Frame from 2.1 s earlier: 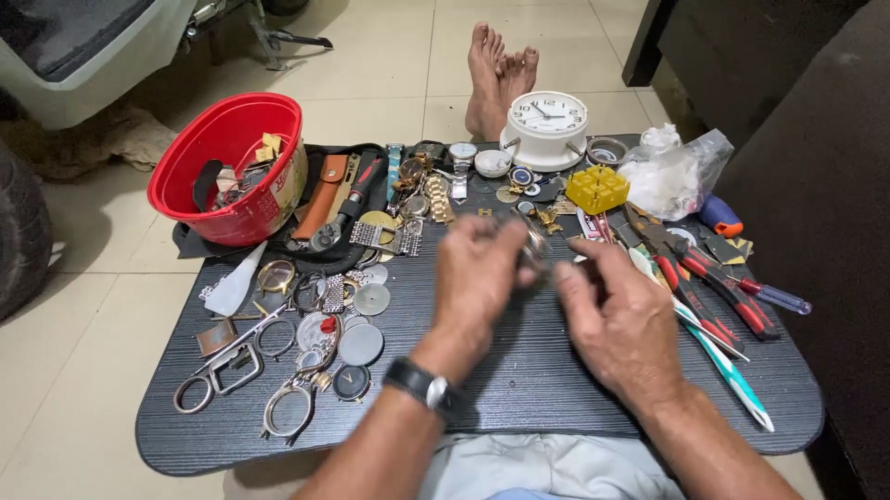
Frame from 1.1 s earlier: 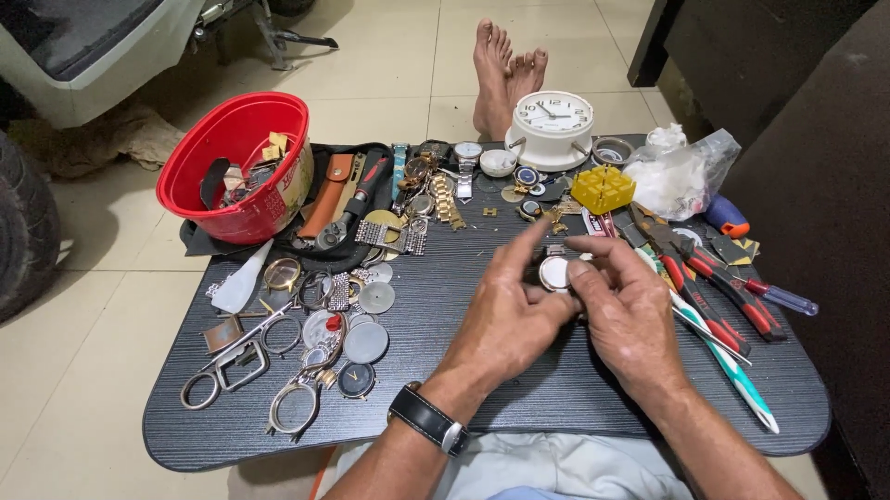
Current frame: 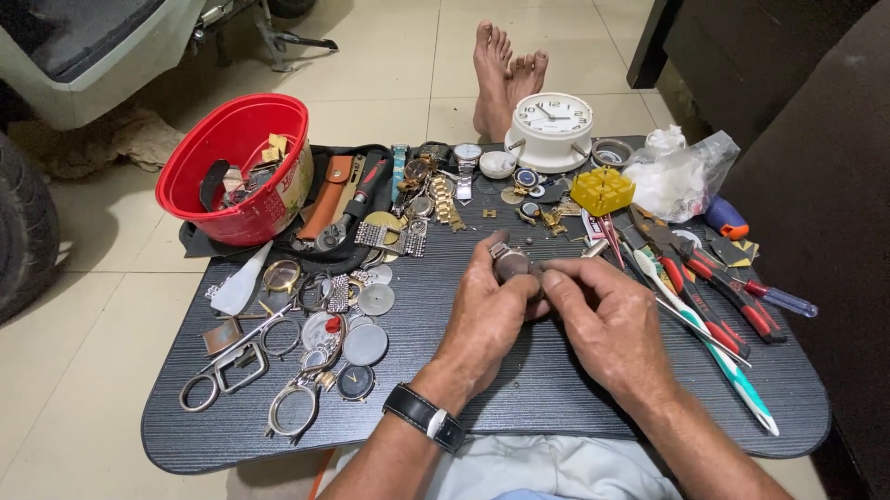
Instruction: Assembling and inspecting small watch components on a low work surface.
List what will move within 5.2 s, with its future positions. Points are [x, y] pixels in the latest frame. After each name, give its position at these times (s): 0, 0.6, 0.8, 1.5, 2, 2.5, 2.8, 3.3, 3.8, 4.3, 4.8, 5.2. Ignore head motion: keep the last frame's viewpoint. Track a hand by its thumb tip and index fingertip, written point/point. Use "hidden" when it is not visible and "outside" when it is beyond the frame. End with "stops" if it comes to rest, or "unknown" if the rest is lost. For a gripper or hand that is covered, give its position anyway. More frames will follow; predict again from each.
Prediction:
silver wristwatch with metal link band: [512, 265] [492, 261] [491, 265] [500, 269] [501, 247] [500, 241] [506, 244] [495, 241] [494, 240] [485, 239] stops
small metal hammer: [674, 314] [674, 314] [674, 314] [599, 264] [607, 238] [613, 230] [613, 229] [613, 237] [646, 293] stops
left hand: [536, 285]/[504, 239] [512, 281]/[492, 210] [517, 287]/[496, 225] [521, 296]/[494, 228] [524, 269]/[521, 244] [518, 261]/[521, 248] [522, 268]/[525, 253] [507, 257]/[501, 243] [502, 256]/[502, 241] [483, 246]/[494, 238] stops
right hand: [546, 280]/[539, 270] [612, 276]/[613, 266] [615, 290]/[620, 280] [625, 269]/[641, 280] [630, 247]/[644, 263] [598, 260]/[614, 260] [598, 263]/[611, 279] [603, 277]/[592, 272] [587, 272]/[576, 247] [566, 278]/[554, 251] [558, 261]/[548, 233] [551, 249]/[546, 219]

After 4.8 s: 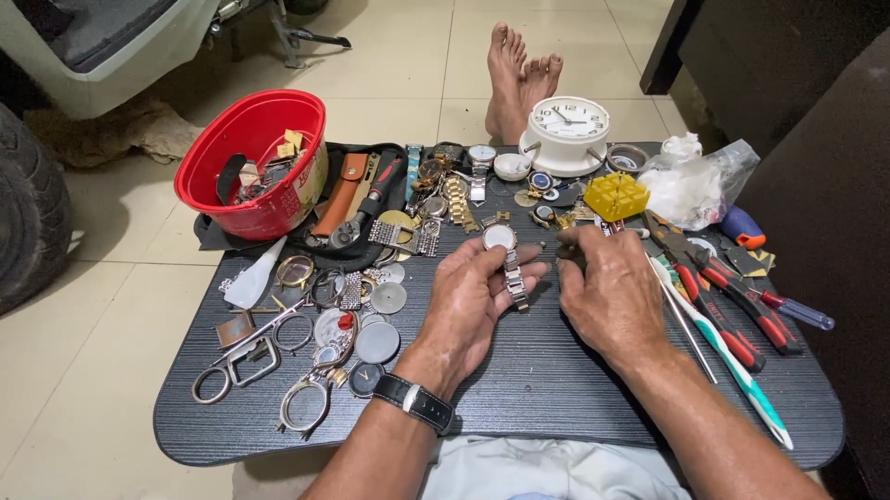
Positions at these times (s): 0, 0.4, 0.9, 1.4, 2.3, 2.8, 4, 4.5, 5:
silver wristwatch with metal link band: [499, 239] [499, 238] [499, 238] [517, 246] [496, 242] [482, 238] [483, 238] [482, 238] [447, 234]
left hand: [497, 246]/[507, 239] [498, 246]/[508, 238] [504, 250]/[510, 236] [513, 249]/[525, 250] [492, 245]/[500, 239] [476, 242]/[483, 236] [477, 242]/[483, 234] [479, 241]/[483, 234] [444, 241]/[447, 231]
right hand: [571, 265]/[561, 237] [564, 252]/[560, 222] [559, 231]/[559, 226] [560, 272]/[566, 253] [554, 267]/[554, 229] [556, 273]/[572, 240] [575, 280]/[593, 274] [570, 280]/[588, 233] [542, 267]/[525, 222]

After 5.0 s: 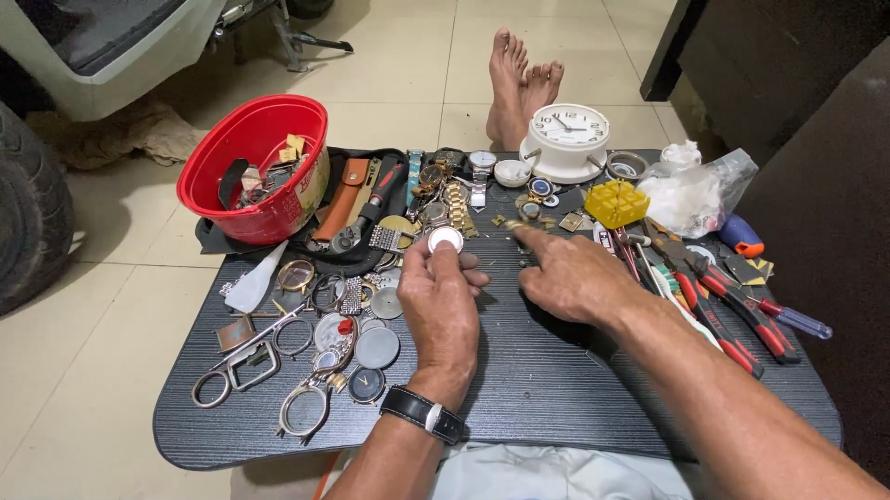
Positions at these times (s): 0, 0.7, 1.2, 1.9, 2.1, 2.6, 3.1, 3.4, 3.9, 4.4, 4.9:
silver wristwatch with metal link band: [445, 240] [429, 240] [428, 240] [483, 246] [495, 252] stops
small thin metal blade: hidden hidden hidden [516, 256] [526, 255] [534, 265] [530, 263] [532, 258] [528, 263] stops
left hand: [441, 247]/[444, 237] [426, 245]/[428, 235] [425, 247]/[427, 236] [475, 251]/[482, 245] [486, 255]/[496, 252] [498, 252]/[505, 253] [496, 252]/[508, 251] [490, 253]/[502, 257] stops
right hand: [539, 274]/[522, 228] [505, 268]/[493, 223] [482, 268]/[469, 232] [535, 235]/[540, 247] [541, 243]/[544, 250] [553, 265]/[544, 264] [540, 269]/[536, 276] [549, 267]/[541, 275] [538, 269]/[532, 279] stops

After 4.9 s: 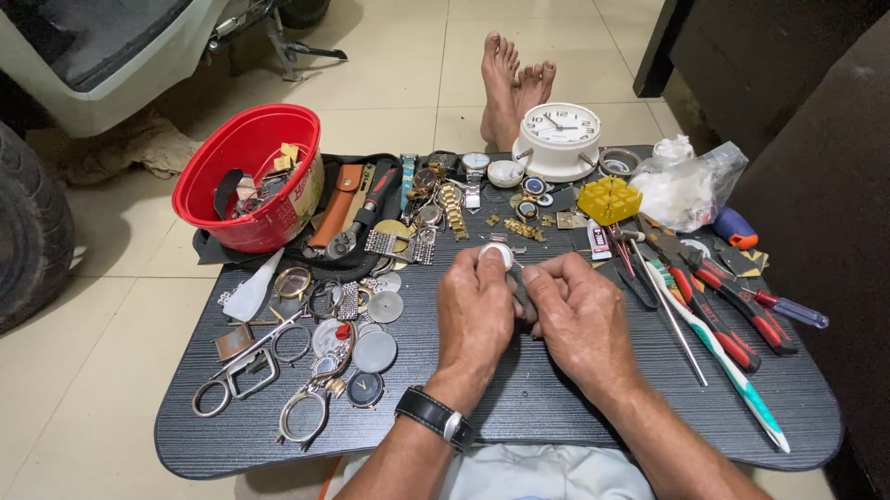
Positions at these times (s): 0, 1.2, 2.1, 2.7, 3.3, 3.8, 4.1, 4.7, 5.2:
right hand: [530, 274]/[526, 283] [531, 274]/[527, 286] [531, 273]/[527, 285] [531, 272]/[526, 285] [529, 276]/[523, 288] [533, 270]/[525, 283] [534, 271]/[528, 284] [537, 273]/[533, 285] [539, 218]/[549, 208]

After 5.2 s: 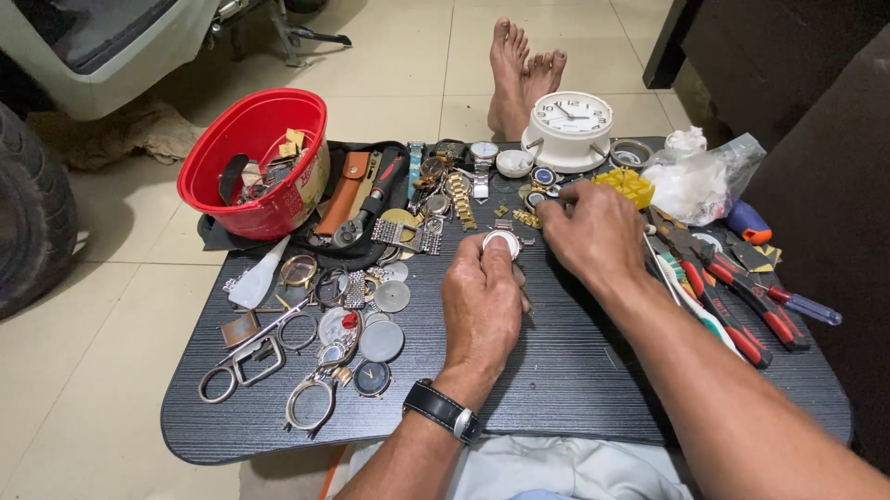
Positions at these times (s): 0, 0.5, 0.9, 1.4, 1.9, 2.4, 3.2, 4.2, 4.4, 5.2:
silver wristwatch with metal link band: [501, 246] [501, 243] [504, 243] [501, 243] [453, 236] [434, 237] [403, 211] [313, 215] [316, 214] [326, 216]
gold watch with blue dial: [544, 176] [544, 176] [540, 176] [575, 220] [575, 218] [514, 196] [496, 207] stops
small gold watch with dark dial: [535, 200] [544, 212] [551, 222] [559, 234] stops
wide silver bracelet watch: [407, 235] [407, 235] [407, 235] [407, 235] [407, 235] [407, 235] [407, 235] [407, 235] [401, 235] [419, 203]
left hand: [492, 244]/[509, 247] [491, 244]/[508, 243] [495, 243]/[510, 243] [492, 241]/[508, 243] [447, 236]/[459, 232] [427, 237]/[437, 233] [393, 211]/[405, 206] [301, 216]/[312, 209] [305, 214]/[314, 210] [316, 217]/[326, 210]
right hand: [550, 209]/[560, 199] [551, 200]/[555, 207] [536, 185]/[557, 190] [565, 230]/[586, 219] [597, 203]/[615, 200] [514, 194]/[528, 186] [564, 279]/[576, 236] [427, 292]/[416, 241] [429, 253]/[423, 217] [467, 189]/[452, 166]

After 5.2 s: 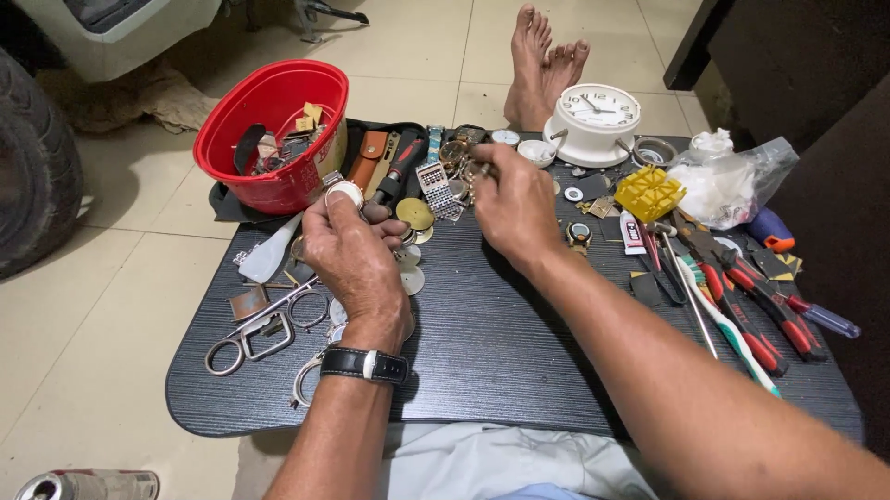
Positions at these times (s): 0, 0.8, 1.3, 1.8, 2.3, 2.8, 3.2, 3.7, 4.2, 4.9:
silver wristwatch with metal link band: [343, 196] [408, 206] [528, 244] [535, 238] [518, 230] [539, 238] [538, 239] [545, 242] [546, 245] [536, 240]
left hand: [333, 196]/[343, 190] [401, 204]/[416, 203] [521, 238]/[532, 247] [525, 235]/[536, 239] [511, 231]/[522, 228] [534, 233]/[542, 234] stops
right hand: [487, 177]/[472, 154] [469, 277]/[467, 231] [582, 257]/[590, 219] [570, 271]/[557, 277] [669, 245]/[659, 252] [570, 278]/[563, 278] [575, 261]/[563, 269] [580, 256]/[567, 269] [578, 260]/[566, 272] [657, 279]/[660, 265]

